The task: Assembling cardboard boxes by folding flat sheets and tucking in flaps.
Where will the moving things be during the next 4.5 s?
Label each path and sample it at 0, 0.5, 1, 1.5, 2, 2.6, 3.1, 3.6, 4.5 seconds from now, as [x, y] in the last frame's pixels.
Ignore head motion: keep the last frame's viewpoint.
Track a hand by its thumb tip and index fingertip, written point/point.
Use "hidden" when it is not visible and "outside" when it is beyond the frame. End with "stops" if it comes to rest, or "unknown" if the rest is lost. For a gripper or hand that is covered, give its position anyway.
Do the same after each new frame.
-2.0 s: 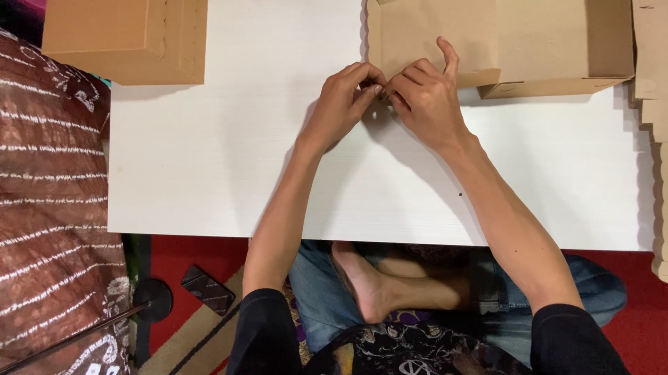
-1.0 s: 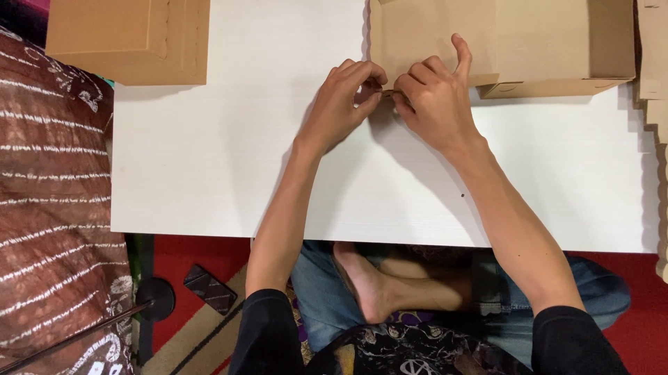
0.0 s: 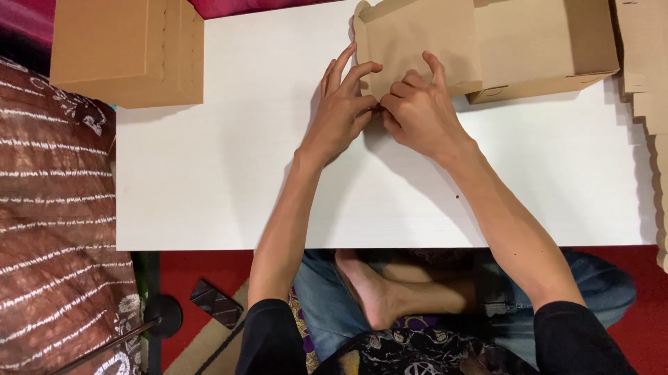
brown cardboard box with scalloped lid: [482, 50] [469, 52] [476, 104] [437, 113] [355, 87] [347, 65] [334, 71] [333, 72] [327, 74]
left hand: [369, 105]/[370, 119] [367, 128]/[369, 129] [415, 144]/[414, 120] [402, 163]/[404, 130] [380, 134]/[375, 136] [437, 108]/[444, 94] [420, 93]/[426, 95] [429, 93]/[436, 93] [407, 79]/[414, 81]
right hand: [390, 105]/[395, 111] [392, 117]/[393, 119] [495, 150]/[532, 120] [506, 119]/[490, 71] [443, 81]/[430, 68] [469, 110]/[461, 95] [450, 98]/[450, 97] [459, 88]/[456, 91] [459, 87]/[456, 94]

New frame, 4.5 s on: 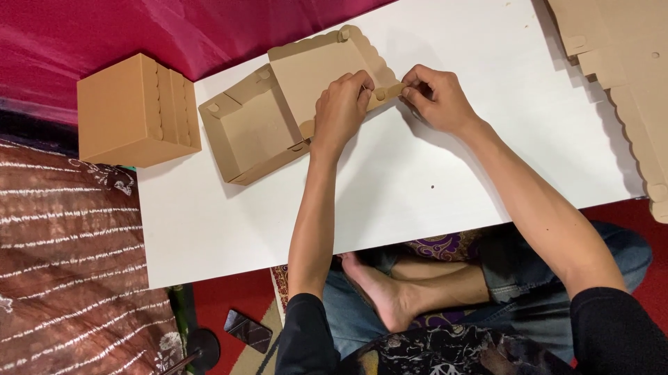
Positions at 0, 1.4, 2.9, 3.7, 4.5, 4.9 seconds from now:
left hand: [360, 94]/[366, 94] [369, 102]/[383, 108] [379, 84]/[393, 85] [391, 76]/[396, 81] [389, 84]/[395, 89] [384, 87]/[390, 91]
right hand: [407, 90]/[406, 96] [403, 105]/[397, 99] [412, 85]/[406, 89] [415, 87]/[407, 88] [413, 83]/[406, 83] [410, 92]/[402, 82]

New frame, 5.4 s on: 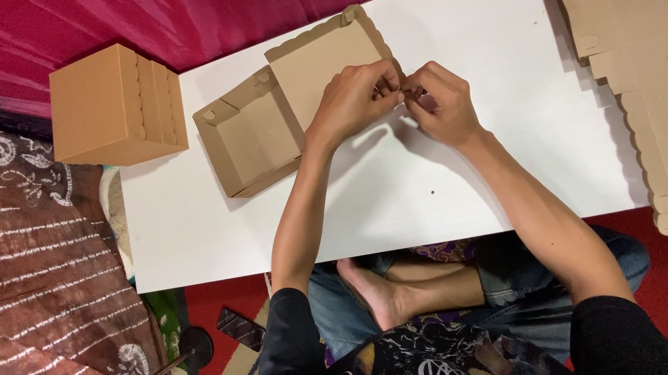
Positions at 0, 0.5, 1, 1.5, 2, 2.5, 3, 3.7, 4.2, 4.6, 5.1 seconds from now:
brown cardboard box with scalloped lid: [289, 104] [293, 106] [297, 108] [297, 103] [296, 104] [326, 91] [369, 92] [379, 109] [383, 96] [382, 95] [372, 93]
left hand: [395, 97]/[392, 97] [393, 93]/[390, 96] [399, 92]/[387, 99] [393, 95]/[392, 101] [389, 100]/[387, 105] [257, 51]/[253, 32] [308, 93]/[310, 109] [321, 98]/[311, 98] [322, 99]/[312, 68] [323, 99]/[320, 82] [322, 94]/[308, 60]
right hand: [412, 94]/[407, 95] [419, 91]/[408, 93] [414, 89]/[410, 93] [415, 89]/[413, 95] [419, 94]/[408, 99] [433, 63]/[426, 40] [428, 61]/[417, 44] [444, 74]/[436, 34] [455, 63]/[441, 29] [443, 57]/[445, 57] [445, 66]/[431, 47]

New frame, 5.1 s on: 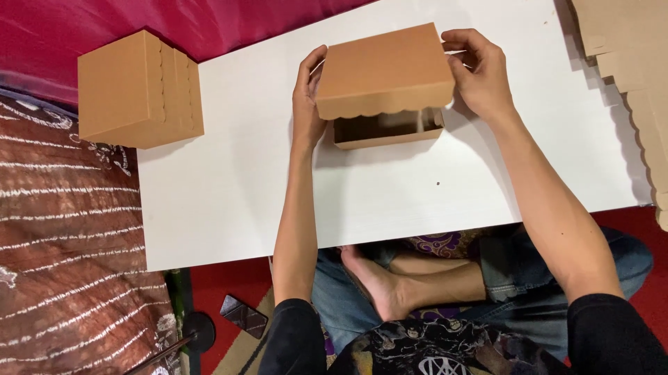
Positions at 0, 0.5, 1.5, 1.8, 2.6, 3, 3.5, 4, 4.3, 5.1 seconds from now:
brown cardboard box with scalloped lid: [384, 83] [384, 72] [374, 64] [376, 56] [420, 47] [436, 45] [421, 47] [407, 48] [396, 47] [335, 101]
left hand: [336, 82]/[324, 49] [329, 75]/[323, 49] [331, 82]/[324, 48] [320, 76]/[337, 74] [371, 101]/[369, 78] [384, 102]/[380, 101] [384, 102]/[380, 101] [352, 83]/[359, 80] [376, 87]/[367, 49] [345, 98]/[326, 70]
right hand: [455, 58]/[443, 40] [449, 45]/[430, 34] [414, 83]/[426, 24] [396, 100]/[416, 42] [405, 93]/[410, 64] [408, 89]/[405, 64] [393, 90]/[396, 70] [387, 109]/[383, 89] [392, 118]/[389, 84] [420, 72]/[415, 37]

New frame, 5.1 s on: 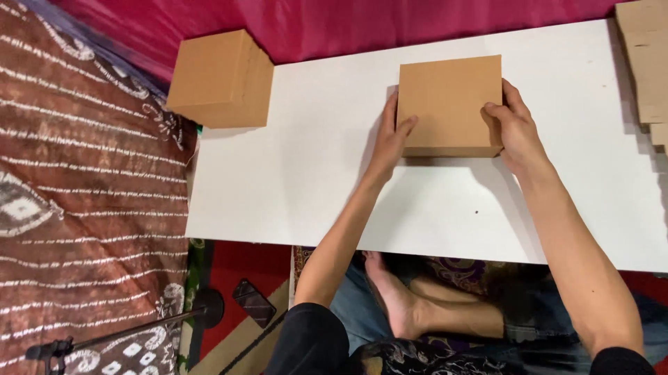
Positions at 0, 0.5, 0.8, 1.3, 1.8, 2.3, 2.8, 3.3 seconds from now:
brown cardboard box with scalloped lid: [450, 106] [99, 58] [120, 41] [192, 35] [363, 39] stops
flat die-cut cardboard sheet: [647, 63] [647, 63] [647, 63] [647, 63] [647, 63] outside outside outside
left hand: [413, 118]/[399, 91] [145, 51]/[126, 13] [138, 54]/[133, 28] [179, 61]/[163, 50] [600, 87]/[614, 68] outside/[653, 92] [633, 76]/[614, 93] [634, 86]/[620, 88]
right hand: [491, 107]/[491, 78] [217, 31]/[204, 4] [204, 52]/[217, 4] [253, 60]/[266, 39] outside outside outside outside

